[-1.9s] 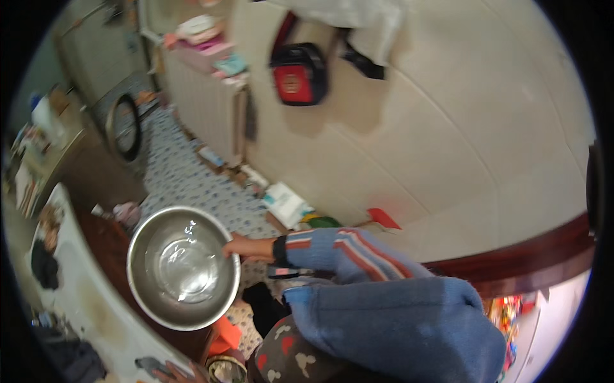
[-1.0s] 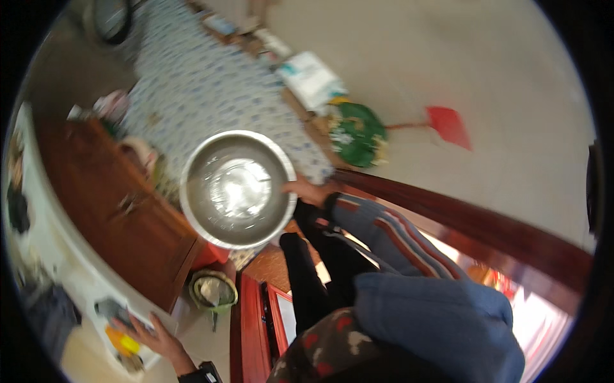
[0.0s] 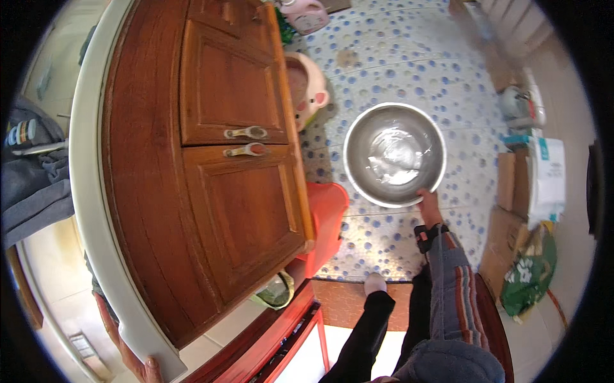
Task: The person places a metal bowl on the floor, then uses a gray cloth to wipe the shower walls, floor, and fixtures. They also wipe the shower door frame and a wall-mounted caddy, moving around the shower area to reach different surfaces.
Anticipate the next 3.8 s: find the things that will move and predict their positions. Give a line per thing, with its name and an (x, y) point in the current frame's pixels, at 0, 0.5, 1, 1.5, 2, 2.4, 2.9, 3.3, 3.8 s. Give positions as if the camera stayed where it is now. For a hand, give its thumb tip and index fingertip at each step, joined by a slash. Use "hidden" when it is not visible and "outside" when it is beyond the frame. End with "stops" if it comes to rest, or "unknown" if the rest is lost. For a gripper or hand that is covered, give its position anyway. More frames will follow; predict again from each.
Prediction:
stainless steel bowl: (394, 155) (380, 130) (376, 133) stops
left hand: (152, 361)/(108, 305) (157, 366)/(104, 309) (166, 358)/(134, 312) (182, 340)/(151, 307) (178, 314)/(143, 288) (180, 268)/(167, 238) (161, 349)/(115, 314) (137, 376)/(97, 344) (143, 380)/(102, 349)
right hand: (419, 191)/(419, 184) (407, 161)/(407, 155) (404, 176)/(407, 169) (457, 226)/(452, 234) (522, 258)/(506, 262) unknown

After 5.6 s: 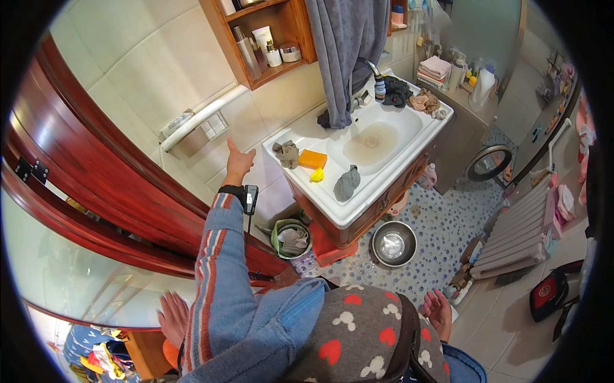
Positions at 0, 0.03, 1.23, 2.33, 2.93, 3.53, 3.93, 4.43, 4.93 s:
left hand: (255, 151)/(226, 140) (254, 150)/(225, 140) (324, 165)/(315, 159) (343, 184)/(335, 167) (345, 187)/(336, 169) (342, 190)/(333, 170) (344, 192)/(334, 171) stops
right hand: (441, 294)/(435, 290) (442, 294)/(435, 290) (437, 307)/(433, 304) (432, 321)/(428, 318) (436, 319)/(431, 315) stops

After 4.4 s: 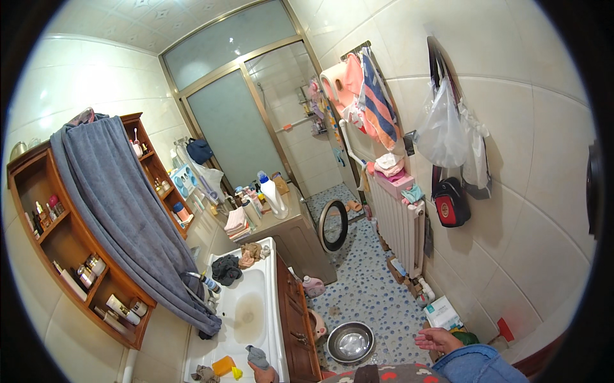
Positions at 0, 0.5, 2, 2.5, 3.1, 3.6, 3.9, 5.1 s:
gray cloth: (257, 357) (257, 356) (267, 348) (324, 327) (363, 334) (348, 330) (345, 329) (345, 336)
left hand: (270, 361)/(249, 356) (270, 360)/(248, 355) (273, 349)/(256, 346) (315, 327)/(317, 325) (345, 332)/(344, 332) (322, 321)/(326, 322) (321, 320)/(326, 322) (333, 317)/(339, 318)
right hand: (422, 332)/(420, 335) (421, 331)/(418, 335) (421, 334)/(418, 336) (393, 322)/(388, 317) (376, 329)/(377, 328) (360, 315)/(359, 322) (358, 315)/(356, 321) (343, 320)/(342, 320)

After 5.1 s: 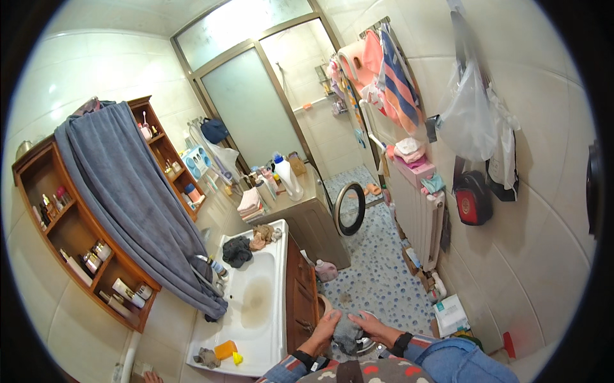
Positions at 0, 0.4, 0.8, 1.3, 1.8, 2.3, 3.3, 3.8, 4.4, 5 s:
gray cloth: (346, 333) (358, 334) (403, 320) (377, 312) (322, 297) (285, 278) (279, 283) (300, 222) (319, 190) (327, 192)
left hand: (337, 311)/(344, 312) (343, 320)/(349, 325) (321, 338)/(322, 339) (297, 317)/(298, 316) (323, 291)/(323, 286) (285, 283)/(280, 272) (282, 288)/(275, 274) (300, 228)/(299, 216) (317, 194)/(318, 185) (327, 194)/(323, 188)
right hand: (347, 315)/(348, 313) (363, 312)/(359, 316) (407, 299)/(408, 302) (384, 294)/(388, 297) (330, 291)/(327, 292) (370, 262)/(367, 269) (375, 222)/(375, 228) (342, 199)/(347, 204) (344, 194)/(350, 198) (349, 195)/(358, 197)

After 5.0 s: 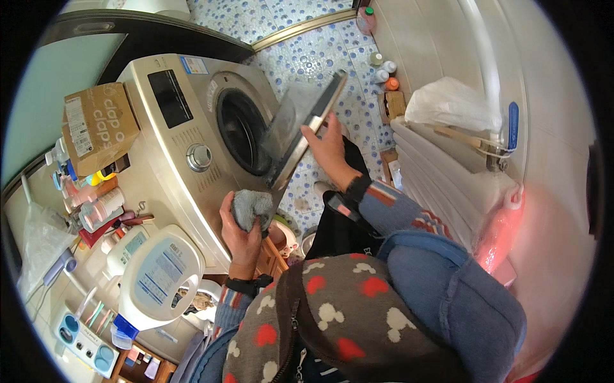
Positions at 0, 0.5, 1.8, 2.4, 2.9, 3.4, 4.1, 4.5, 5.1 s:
gray cloth: (252, 209) (277, 180) (296, 155) (288, 146) (253, 139) (252, 124) (266, 164) (264, 115) (243, 107)
round washing machine door: (303, 131) (330, 148) (317, 170) stops
left hand: (254, 216)/(231, 193) (281, 189)/(263, 167) (223, 206)/(209, 181) (225, 216)/(210, 194) (227, 220)/(211, 198) (227, 227)/(210, 204) (230, 216)/(214, 195) (232, 206)/(216, 188) (235, 211)/(219, 194)
right hand: (302, 128)/(324, 111) (318, 145)/(318, 114) (302, 168)/(286, 161) (287, 151)/(290, 143) (261, 150)/(248, 147) (254, 127)/(247, 127) (263, 159)/(253, 157) (260, 104)/(255, 107) (235, 100)/(235, 103)

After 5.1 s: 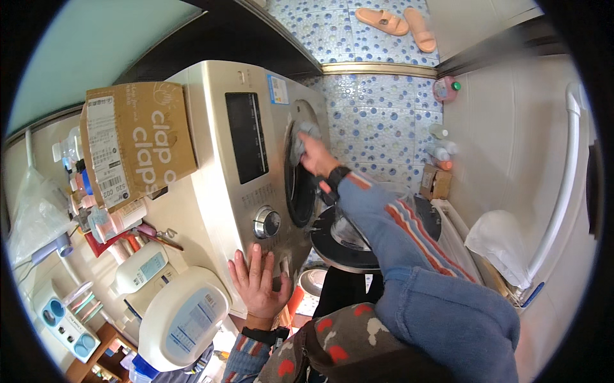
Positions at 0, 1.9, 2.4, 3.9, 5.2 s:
gray cloth: (302, 142) (437, 146) (400, 107) hidden hidden
round washing machine door: (359, 235) (353, 159) (306, 131) hidden hidden
left hand: (280, 274)/(269, 255) (344, 195)/(358, 170) (321, 168)/(316, 152) unknown
right hand: (297, 132)/(294, 133) (442, 134)/(443, 128) (400, 92)/(399, 83) unknown

